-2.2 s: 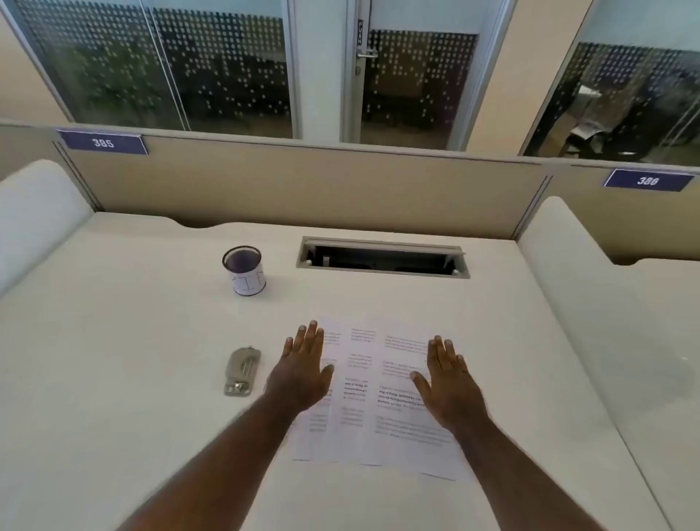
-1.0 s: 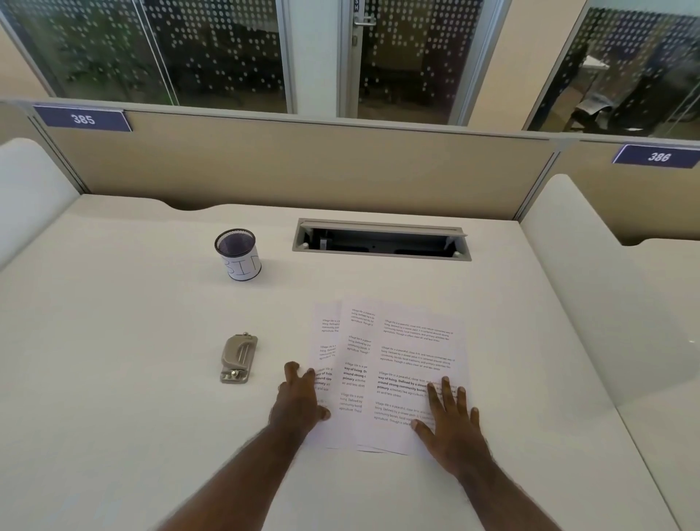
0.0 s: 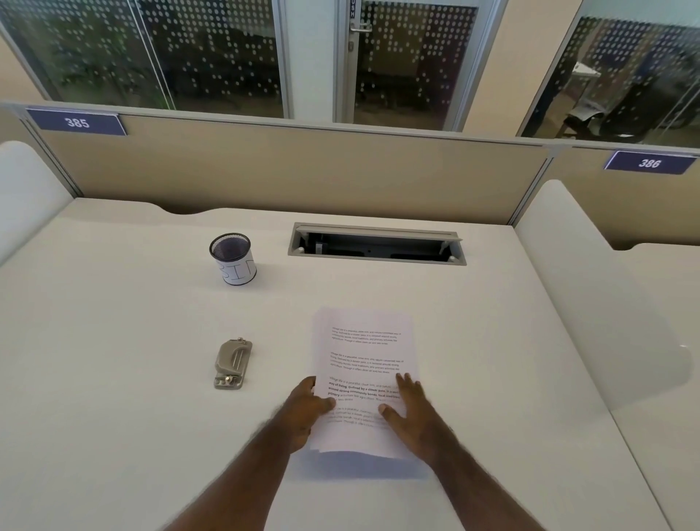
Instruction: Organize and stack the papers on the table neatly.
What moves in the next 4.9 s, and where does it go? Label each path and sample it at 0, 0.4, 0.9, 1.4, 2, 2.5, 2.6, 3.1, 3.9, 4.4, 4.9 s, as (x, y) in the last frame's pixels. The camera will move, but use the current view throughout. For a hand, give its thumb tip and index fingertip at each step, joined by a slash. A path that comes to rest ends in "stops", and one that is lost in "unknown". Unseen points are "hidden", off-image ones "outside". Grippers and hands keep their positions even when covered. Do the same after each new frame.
stack of printed white papers: (364, 381) (378, 393) (366, 331) (376, 337) (379, 338) (363, 320) (366, 329) (370, 339) (371, 353) (380, 336) (375, 335)
left hand: (334, 405)/(334, 387) (338, 413)/(342, 386) (337, 330)/(335, 314) (349, 327)/(347, 311) (351, 335)/(349, 324) (341, 324)/(337, 309) (334, 329)/(332, 315) (314, 330)/(314, 321) (309, 353)/(306, 345) (335, 365)/(335, 348) (336, 327)/(341, 315)
right hand: (382, 406)/(401, 373) (406, 393)/(401, 382) (398, 353)/(396, 342) (400, 344)/(401, 333) (399, 349)/(401, 341) (410, 359)/(412, 340) (413, 359)/(414, 341) (431, 350)/(430, 340) (424, 360)/(426, 358) (404, 360)/(404, 342) (409, 348)/(406, 339)

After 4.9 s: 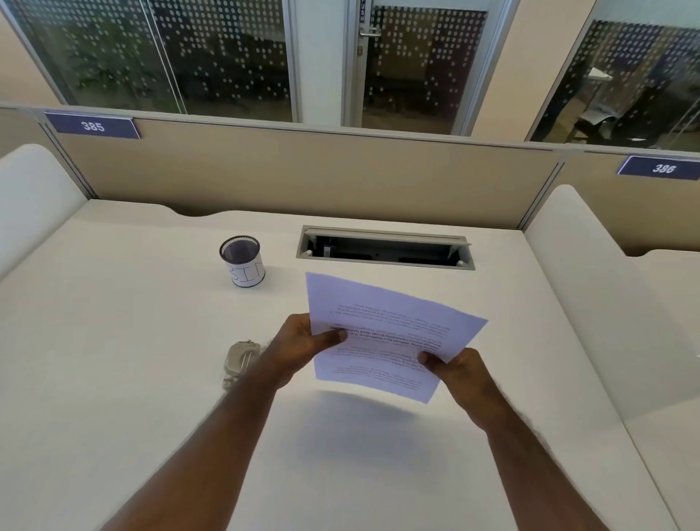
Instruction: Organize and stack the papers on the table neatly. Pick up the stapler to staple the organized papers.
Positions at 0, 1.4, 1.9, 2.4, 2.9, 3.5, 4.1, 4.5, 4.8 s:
stack of printed white papers: (384, 339) (381, 346) (376, 365) (363, 345) (376, 342) (369, 379) stops
silver metal hole punch: (241, 361) (241, 361) (241, 361) (241, 361) (241, 361) (240, 361) (286, 353) (301, 359) (301, 358)
left hand: (345, 331)/(350, 319) (302, 333)/(305, 324) (307, 358)/(311, 351) (305, 348)/(307, 340) (336, 395)/(336, 390) (237, 356)/(227, 365) (286, 358)/(279, 365) (300, 361)/(297, 368) (300, 360)/(296, 367)
right hand: (418, 353)/(414, 343) (429, 372)/(428, 361) (426, 382)/(429, 373) (432, 360)/(447, 342) (403, 360)/(401, 350) (400, 387)/(396, 383) stops

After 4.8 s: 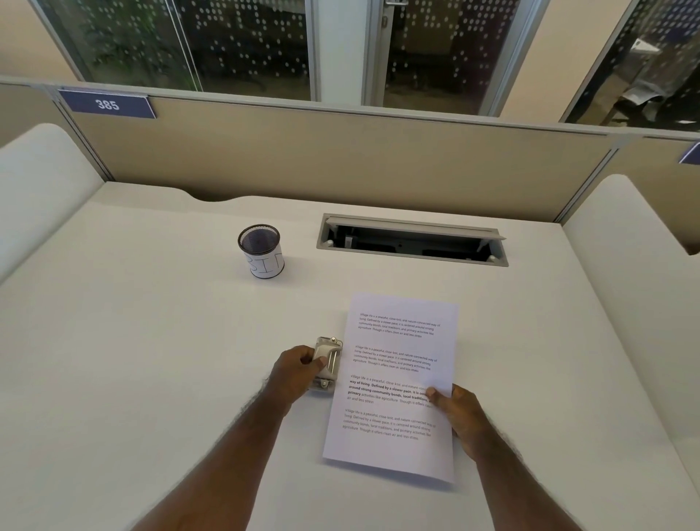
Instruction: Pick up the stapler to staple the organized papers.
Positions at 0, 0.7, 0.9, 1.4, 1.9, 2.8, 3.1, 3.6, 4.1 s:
stack of printed white papers: (395, 381) (393, 382) (392, 383) (390, 384) (390, 384) (398, 390) (399, 391) (408, 361) (472, 334)
silver metal hole punch: (326, 363) (335, 367) (339, 370) (337, 369) (337, 369) (271, 358) stops
left hand: (322, 360)/(318, 368) (334, 364)/(330, 371) (340, 367)/(331, 358) (343, 373)/(336, 368) (340, 372)/(332, 372) (270, 355)/(265, 360) (264, 358)/(261, 371) (350, 363)/(349, 350) (413, 343)/(432, 335)
right hand: (427, 391)/(424, 386) (426, 392)/(422, 387) (426, 392)/(422, 388) (425, 393)/(421, 389) (424, 393)/(421, 388) (435, 402)/(428, 393) (435, 404)/(427, 393) (447, 386)/(437, 370) (523, 351)/(511, 339)

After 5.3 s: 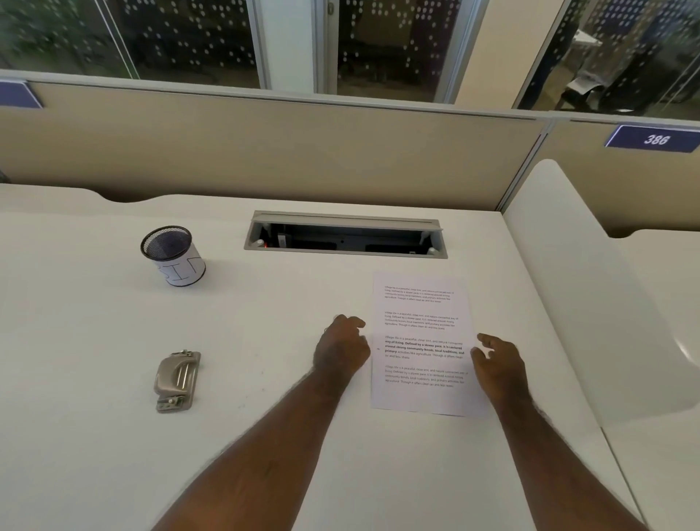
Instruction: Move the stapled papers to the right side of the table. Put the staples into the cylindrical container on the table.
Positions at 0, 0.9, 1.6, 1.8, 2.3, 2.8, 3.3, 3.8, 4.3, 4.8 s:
left hand: (359, 335)/(364, 325) (223, 371)/(251, 343) (224, 400)/(245, 374) (240, 405)/(245, 383) (237, 393)/(244, 395) (235, 398)/(239, 399) (223, 375)/(226, 383) (152, 287)/(153, 301) (145, 241)/(155, 247) (148, 243)/(153, 241)
right hand: (476, 351)/(478, 339) (275, 394)/(273, 374) (268, 388)/(267, 374) (263, 378)/(263, 367) (263, 374)/(264, 379) (274, 378)/(266, 380) (270, 366)/(273, 377) (230, 290)/(228, 300) (174, 233)/(175, 247) (174, 236)/(166, 240)

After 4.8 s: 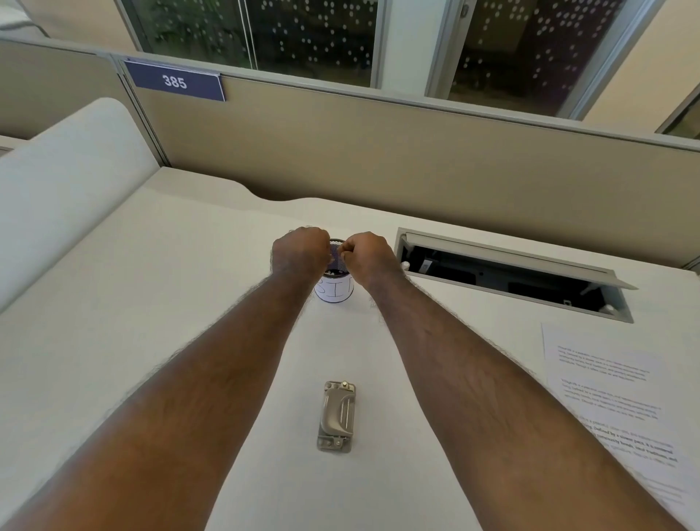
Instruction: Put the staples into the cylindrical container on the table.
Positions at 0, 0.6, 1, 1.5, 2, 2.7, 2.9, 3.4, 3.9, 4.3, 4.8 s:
left hand: (318, 256)/(319, 254) (320, 248)/(325, 246) (338, 310)/(335, 285) (309, 411)/(302, 375) (301, 423)/(295, 390) stops
right hand: (350, 256)/(338, 257) (349, 255)/(340, 257) (399, 299)/(393, 294) (438, 456)/(433, 426) (417, 471)/(416, 442) (419, 471)/(411, 475) (412, 477)/(416, 484) (437, 402)/(433, 411) (380, 294)/(378, 304) (346, 255)/(346, 268) (344, 258)/(338, 257)

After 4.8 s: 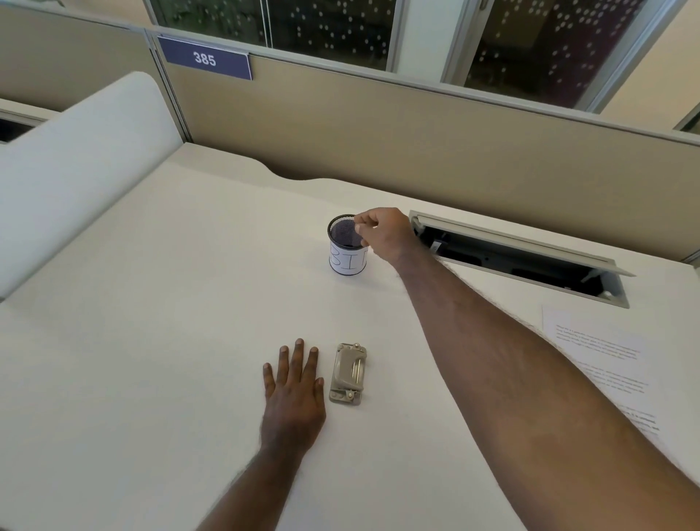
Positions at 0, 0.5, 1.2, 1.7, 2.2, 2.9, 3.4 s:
left hand: (315, 381)/(312, 350) (318, 381)/(310, 350) (312, 365)/(303, 336) stops
right hand: (362, 229)/(356, 228) (429, 383)/(425, 376) (416, 409)/(412, 414) (414, 437)/(410, 426) (456, 391)/(452, 404) (386, 240)/(385, 257) (359, 229)/(357, 231)

